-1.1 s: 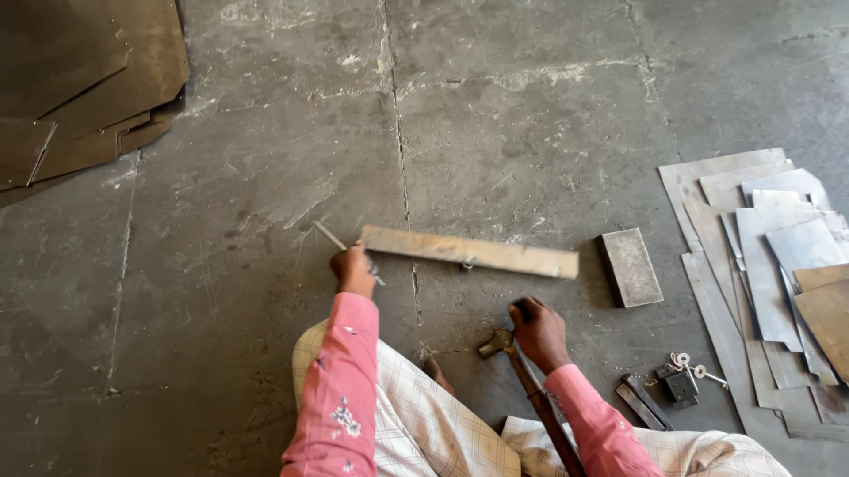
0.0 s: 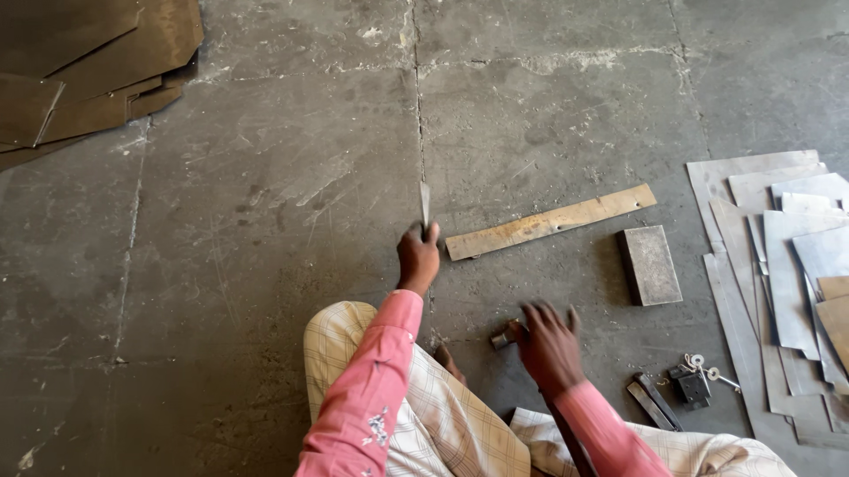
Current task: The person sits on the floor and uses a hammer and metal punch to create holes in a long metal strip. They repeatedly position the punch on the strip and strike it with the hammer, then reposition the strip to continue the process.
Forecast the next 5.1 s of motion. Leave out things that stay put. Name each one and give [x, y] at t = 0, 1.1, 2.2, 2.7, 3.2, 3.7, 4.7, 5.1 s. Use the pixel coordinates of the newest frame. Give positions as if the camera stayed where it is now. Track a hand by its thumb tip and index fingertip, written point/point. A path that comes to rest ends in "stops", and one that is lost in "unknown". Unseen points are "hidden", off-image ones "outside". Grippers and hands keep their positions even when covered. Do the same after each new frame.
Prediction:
long metal strip with holes: [552, 221] [564, 216] [552, 227] [540, 221] [557, 219] [570, 225] [581, 221] [580, 216]
ball-peen hammer with wooden handle: [537, 378] [760, 269] [553, 388] [541, 388] [541, 388] [562, 326] [626, 293] [562, 283]
thin metal punch: [426, 217] [481, 237] [439, 229] [435, 233] [431, 238] stops
rectangular steel block: [650, 265] [650, 265] [650, 265] [646, 270] [521, 261] stops
left hand: [446, 231]/[436, 237] [484, 244]/[484, 233] [453, 238]/[449, 241] [447, 243]/[443, 246] [469, 243]/[463, 236] [479, 256]/[467, 244] [484, 249]/[469, 243] [482, 247]/[465, 241]
right hand: [510, 325]/[522, 301] [623, 362]/[626, 363] [565, 418]/[569, 429] [623, 303]/[663, 269] [549, 310]/[551, 282] [563, 385]/[584, 348] [579, 324]/[596, 291] [561, 329]/[584, 295]

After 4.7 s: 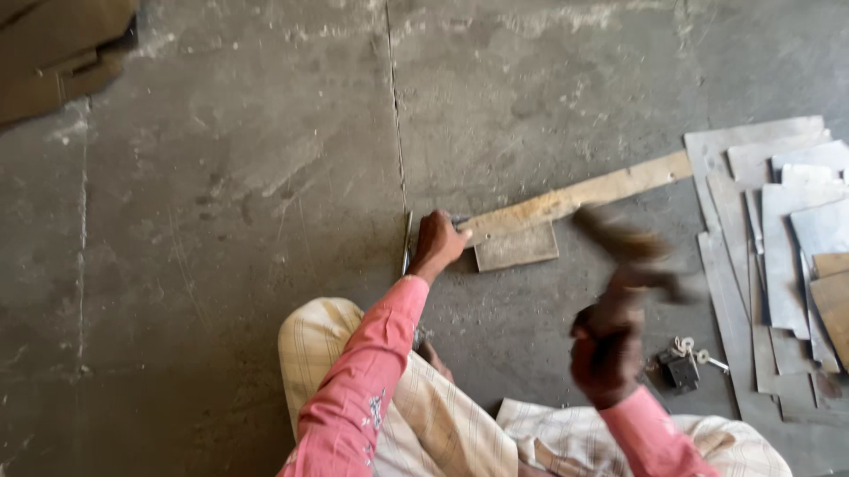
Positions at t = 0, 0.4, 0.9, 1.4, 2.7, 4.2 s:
long metal strip with holes: [573, 199] [572, 194] [556, 211] [504, 241] [499, 241] [411, 241]
ball-peen hammer with wooden handle: [624, 285] [555, 273] [542, 283] [551, 343] [548, 277] [559, 271]
left hand: [470, 233]/[453, 225] [467, 230]/[449, 224] [449, 224]/[440, 215] [470, 272]/[483, 237] [470, 258]/[459, 230] [385, 261]/[399, 237]
right hand: [574, 320]/[593, 288] [554, 324]/[579, 291] [551, 338]/[561, 297] [556, 395]/[567, 356] [559, 331]/[572, 290] [575, 329]/[584, 288]

